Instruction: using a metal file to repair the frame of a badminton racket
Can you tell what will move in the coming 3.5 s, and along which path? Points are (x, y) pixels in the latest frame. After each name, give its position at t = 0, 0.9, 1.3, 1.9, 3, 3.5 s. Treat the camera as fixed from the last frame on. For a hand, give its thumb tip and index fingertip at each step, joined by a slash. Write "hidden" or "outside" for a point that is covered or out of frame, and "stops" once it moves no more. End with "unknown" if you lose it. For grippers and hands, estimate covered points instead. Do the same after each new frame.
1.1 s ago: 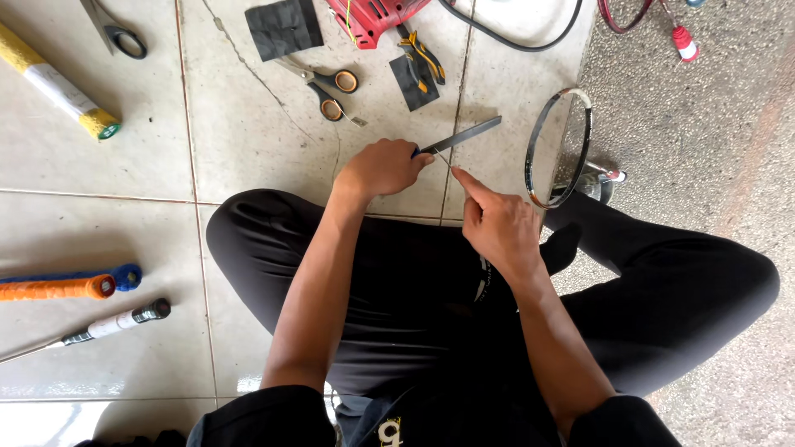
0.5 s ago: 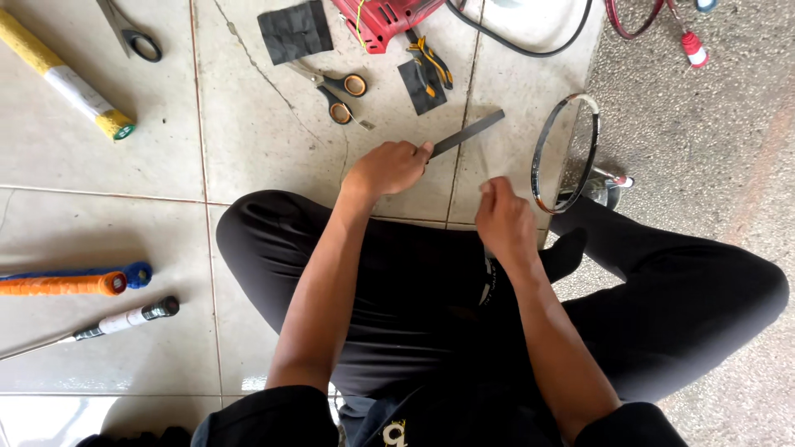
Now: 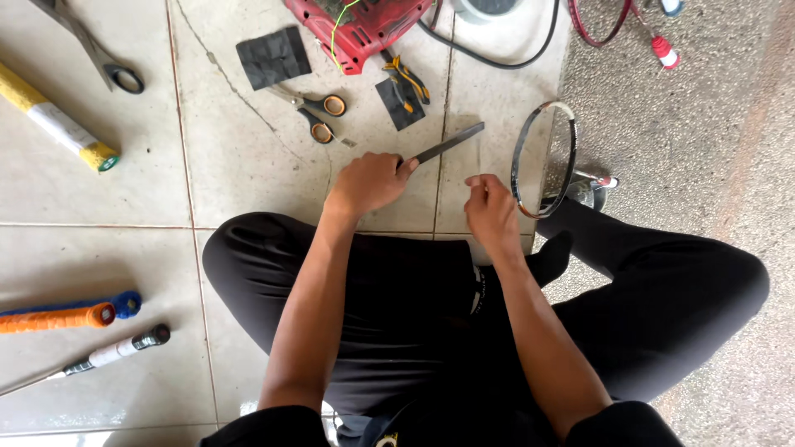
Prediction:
flat metal file: (440, 148) (440, 144) (442, 145) (437, 177) stops
thin metal rod: (479, 163) (443, 159) (461, 172) (471, 181) (452, 183) (456, 184)
left hand: (412, 159)/(397, 175) (408, 166)/(407, 150) (412, 164)/(409, 156) (401, 153)/(385, 176) (397, 158)/(389, 176) (397, 158)/(391, 177)
right hand: (472, 187)/(458, 188) (471, 196)/(451, 172) (484, 203)/(463, 179) (495, 212)/(477, 190) (479, 218)/(462, 197) (481, 221)/(464, 197)

